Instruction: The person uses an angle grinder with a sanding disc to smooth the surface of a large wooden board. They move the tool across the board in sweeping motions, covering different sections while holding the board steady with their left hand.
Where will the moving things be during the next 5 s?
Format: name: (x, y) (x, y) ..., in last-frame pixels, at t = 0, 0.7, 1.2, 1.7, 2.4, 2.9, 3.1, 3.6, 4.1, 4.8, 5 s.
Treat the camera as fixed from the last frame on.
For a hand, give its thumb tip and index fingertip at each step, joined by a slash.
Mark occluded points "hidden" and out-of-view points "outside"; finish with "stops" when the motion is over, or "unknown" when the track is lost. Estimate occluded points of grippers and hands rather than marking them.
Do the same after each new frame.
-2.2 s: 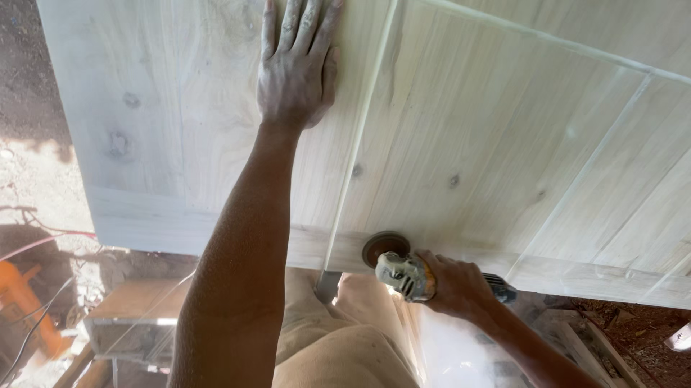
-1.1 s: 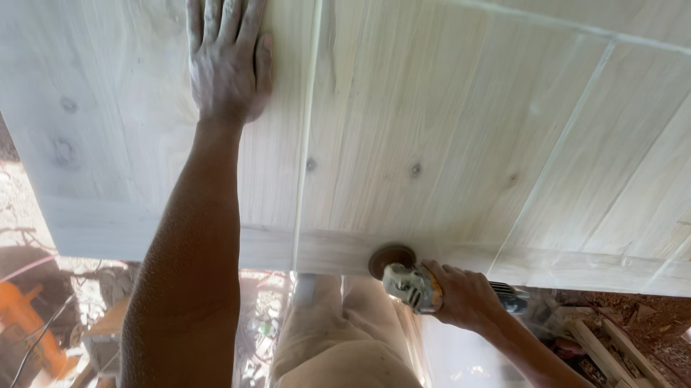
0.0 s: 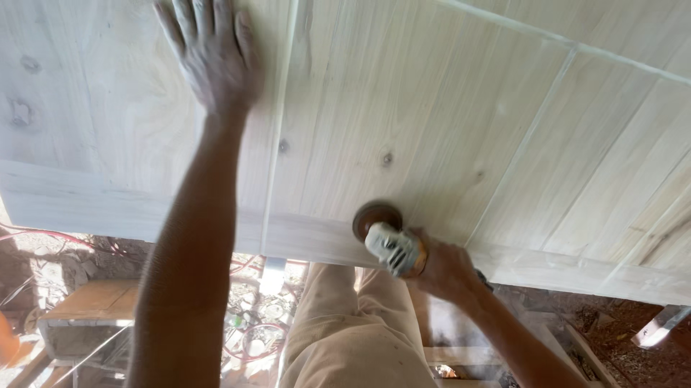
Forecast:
orange and black angle grinder with sanding disc: (413, 254) (539, 64) (445, 249) (507, 183) (465, 263) (570, 133) (611, 85) (489, 276) (613, 114) (515, 275) (544, 272)
right hand: (403, 273)/(412, 225) (500, 97)/(515, 56) (434, 273)/(441, 223) (484, 203)/(497, 168) (456, 284)/(462, 237) (546, 163)/(562, 116) (563, 114)/(577, 86) (481, 295)/(486, 249) (581, 147)/(596, 105) (511, 296)/(513, 249) (532, 291)/(531, 245)

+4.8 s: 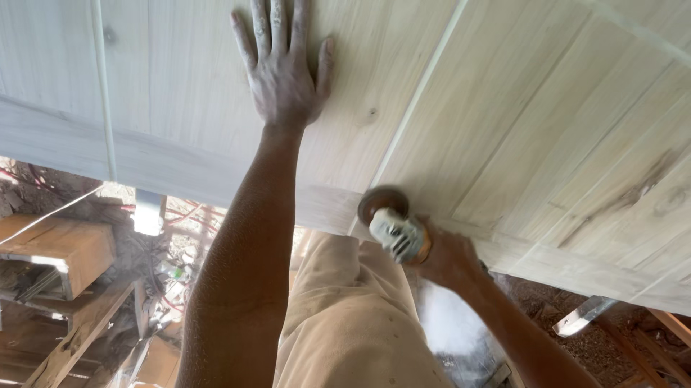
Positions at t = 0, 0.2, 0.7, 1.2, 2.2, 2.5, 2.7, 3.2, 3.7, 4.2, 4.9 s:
orange and black angle grinder with sanding disc: (415, 242) (444, 241) (610, 8) (445, 236) (402, 248) (483, 228) (557, 152) (435, 227) (566, 61) (399, 159) (564, 92)
left hand: (327, 39)/outside (326, 38)/outside (324, 41)/outside (342, 61)/(315, 17) (289, 238)/(257, 222) (366, 184)/(357, 147) (391, 132)/(379, 89) (326, 235)/(316, 204) (381, 146)/(365, 107) (286, 231)/(259, 206) (417, 120)/(417, 70)
right hand: (405, 264)/(418, 215) (427, 260)/(437, 211) (556, 38)/(570, 16) (433, 253)/(451, 208) (394, 267)/(406, 223) (464, 245)/(482, 200) (520, 164)/(533, 144) (425, 242)/(438, 195) (512, 89)/(530, 59) (390, 185)/(408, 138) (522, 119)/(547, 82)

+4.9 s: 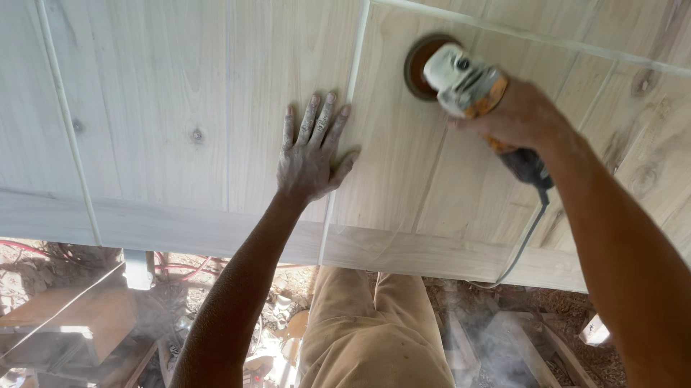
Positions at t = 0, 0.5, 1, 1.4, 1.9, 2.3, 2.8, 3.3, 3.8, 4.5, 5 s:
orange and black angle grinder with sanding disc: (484, 100) (425, 258) (500, 140) (536, 145) (491, 263) (583, 101) (499, 293) (586, 117) (551, 229) (594, 139) (599, 169)
left hand: (355, 149)/(344, 105) (367, 136)/(357, 99) (381, 129)/(383, 95) (388, 132)/(380, 94) (423, 127)/(419, 92) (418, 124)/(422, 91) (432, 129)/(418, 92) (449, 131)/(439, 97) (448, 128)/(438, 95) (449, 132)/(438, 97) (448, 138)/(437, 105)
right hand: (450, 131)/(470, 94) (416, 280)/(424, 231) (480, 171)/(496, 120) (502, 175)/(516, 140) (481, 285)/(481, 237) (539, 134)/(553, 105) (490, 312)/(489, 267) (563, 154)/(576, 108) (540, 254)/(551, 208) (578, 168)/(590, 112) (576, 197)/(581, 159)

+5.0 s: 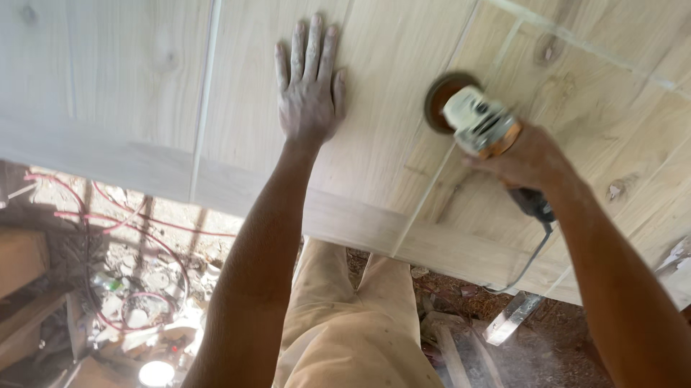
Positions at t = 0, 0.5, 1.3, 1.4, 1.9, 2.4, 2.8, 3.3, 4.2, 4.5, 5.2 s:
orange and black angle grinder with sanding disc: (497, 140) (453, 210) (403, 134) (389, 186) (529, 35) (419, 250) (502, 98) (507, 141) (606, 78) (507, 208) (587, 122)
left hand: (340, 75)/(329, 32) (345, 191)/(314, 168) (259, 132)/(231, 102) (260, 104)/(234, 71) (273, 61)/(248, 21) (343, 101)/(332, 63) (365, 116)/(367, 79) (364, 114)/(363, 75) (419, 155)/(422, 109) (414, 145)/(420, 106) (451, 147)/(441, 104)
right hand: (468, 166)/(485, 131) (441, 229)/(453, 182) (390, 165)/(403, 116) (387, 208)/(395, 160) (484, 67)/(499, 45) (407, 268)/(417, 223) (472, 127)/(492, 92) (474, 167)/(491, 132) (561, 94)/(572, 73) (483, 228)/(503, 188) (554, 150)/(577, 109)

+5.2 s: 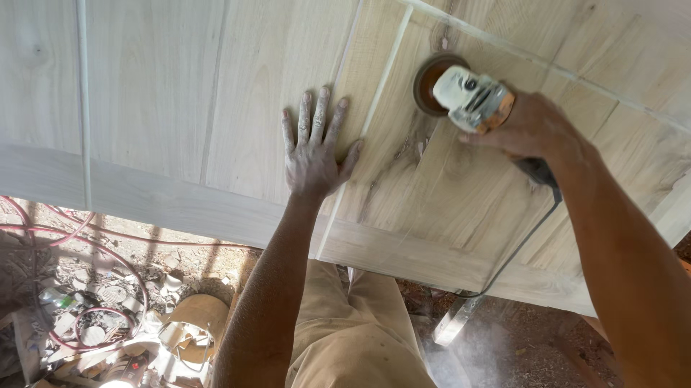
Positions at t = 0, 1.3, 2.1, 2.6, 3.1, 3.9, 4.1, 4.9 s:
orange and black angle grinder with sanding disc: (492, 114) (496, 77) (511, 80) (525, 95) (451, 149) (512, 39) (525, 47) (501, 169)
left hand: (361, 143)/(345, 100) (342, 131)/(341, 98) (342, 128)/(340, 95) (342, 125)/(340, 92) (341, 128)/(339, 95) (341, 129)/(338, 95) (343, 128)/(339, 94) (384, 150)/(387, 119)
right hand: (461, 144)/(486, 102) (458, 105)/(479, 79) (475, 97)/(490, 82) (485, 102)/(500, 82) (425, 175)/(445, 136) (472, 69)/(500, 30) (479, 78)/(501, 47) (480, 195)/(496, 165)

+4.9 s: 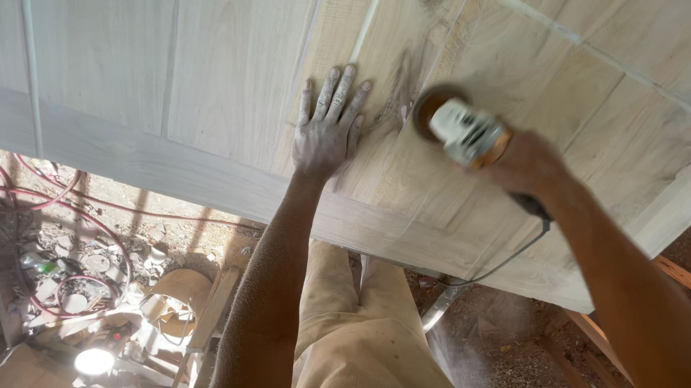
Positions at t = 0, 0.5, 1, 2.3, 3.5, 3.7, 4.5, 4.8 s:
orange and black angle grinder with sanding disc: (488, 148) (493, 155) (480, 212) (506, 162) (532, 188) (623, 91) (502, 248) (582, 124)
left hand: (363, 118)/(368, 85) (365, 119)/(361, 81) (376, 111)/(359, 71) (376, 109)/(358, 68) (430, 136)/(438, 101) (427, 134)/(434, 98) (447, 125)/(441, 86) (449, 122)/(445, 83)
right hand: (464, 174)/(484, 144) (465, 177)/(489, 136) (463, 232)/(478, 191) (488, 187)/(505, 142) (509, 211)/(533, 171) (575, 111)/(608, 94) (487, 266)/(496, 224) (559, 156)/(585, 117)

